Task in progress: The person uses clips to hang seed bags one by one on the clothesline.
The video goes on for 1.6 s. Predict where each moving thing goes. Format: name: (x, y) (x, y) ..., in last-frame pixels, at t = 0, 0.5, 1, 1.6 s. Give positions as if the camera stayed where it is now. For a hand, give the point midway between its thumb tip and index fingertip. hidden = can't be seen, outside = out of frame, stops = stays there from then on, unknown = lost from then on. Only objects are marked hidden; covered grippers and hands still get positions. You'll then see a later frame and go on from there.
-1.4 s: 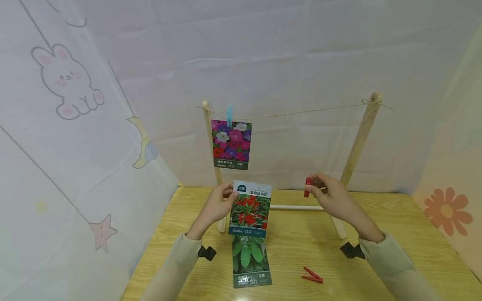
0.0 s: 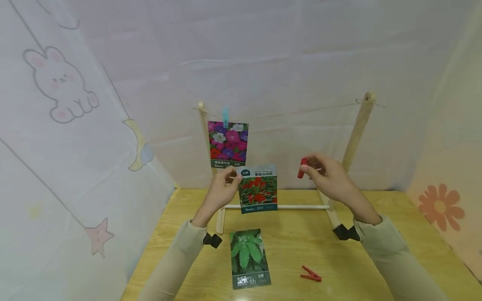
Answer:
red flower seed bag: (258, 189) (261, 185) (262, 181) (266, 174)
red clip: (303, 168) (301, 158) (301, 149) (296, 142)
left hand: (246, 179) (248, 174) (249, 169) (254, 160)
right hand: (306, 165) (306, 154) (305, 146) (301, 140)

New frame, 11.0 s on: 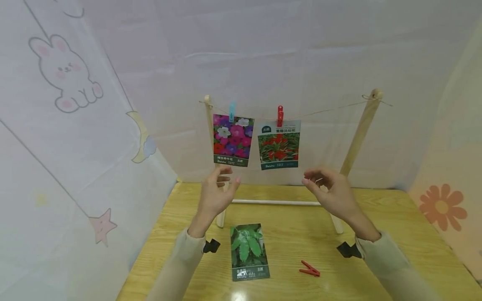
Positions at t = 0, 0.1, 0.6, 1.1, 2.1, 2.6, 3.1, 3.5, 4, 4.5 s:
left hand: (241, 175) (242, 179) (242, 190) (244, 200) (246, 218) (241, 226) (240, 238) (244, 242) stops
right hand: (310, 179) (310, 182) (309, 198) (312, 210) (307, 230) (307, 240) (306, 253) (305, 261) (303, 267) (305, 268)

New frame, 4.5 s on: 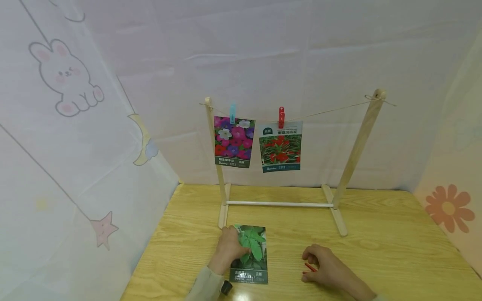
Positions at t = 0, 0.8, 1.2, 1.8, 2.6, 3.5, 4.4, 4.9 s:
green leaf seed bag: (249, 253) (252, 254) (253, 255) (257, 253) (265, 248) (275, 242) (287, 233) (295, 228)
red clip: (311, 268) (313, 261) (315, 257) (317, 255) (324, 246) (334, 231) (343, 214) (344, 205)
left hand: (248, 246) (243, 241) (242, 244) (247, 238) (255, 233) (266, 229) (278, 221) (284, 217)
right hand: (308, 273) (310, 268) (313, 264) (317, 257) (326, 245) (337, 233) (347, 214) (347, 204)

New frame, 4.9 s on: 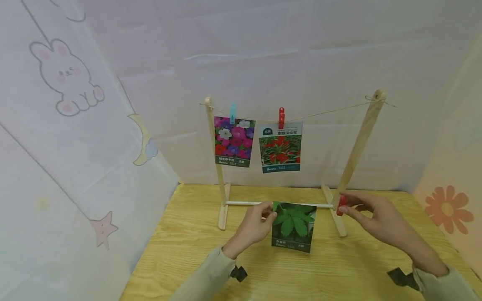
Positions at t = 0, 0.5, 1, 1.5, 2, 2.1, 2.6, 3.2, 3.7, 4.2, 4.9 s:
green leaf seed bag: (294, 227) (297, 218) (303, 209) (306, 198) (309, 190) (313, 189) (315, 179) (318, 169) (323, 164) (328, 157) (330, 151)
red clip: (342, 205) (348, 195) (352, 186) (358, 173) (356, 160) (355, 157) (353, 144) (358, 132) (359, 125) (359, 118) (355, 109)
left hand: (283, 216) (287, 209) (293, 199) (293, 191) (299, 179) (301, 179) (304, 170) (306, 158) (311, 152) (316, 146) (318, 138)
right hand: (346, 203) (352, 194) (358, 185) (366, 172) (365, 160) (363, 158) (362, 142) (367, 128) (368, 120) (367, 113) (365, 103)

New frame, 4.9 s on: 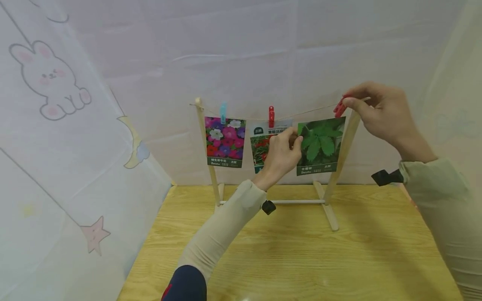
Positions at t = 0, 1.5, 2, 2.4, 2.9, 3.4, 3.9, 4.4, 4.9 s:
red clip: (342, 105) (337, 99) (334, 100) (333, 102) (332, 105) stops
right hand: (351, 99) (345, 89) (341, 90) (339, 92) (338, 95) stops

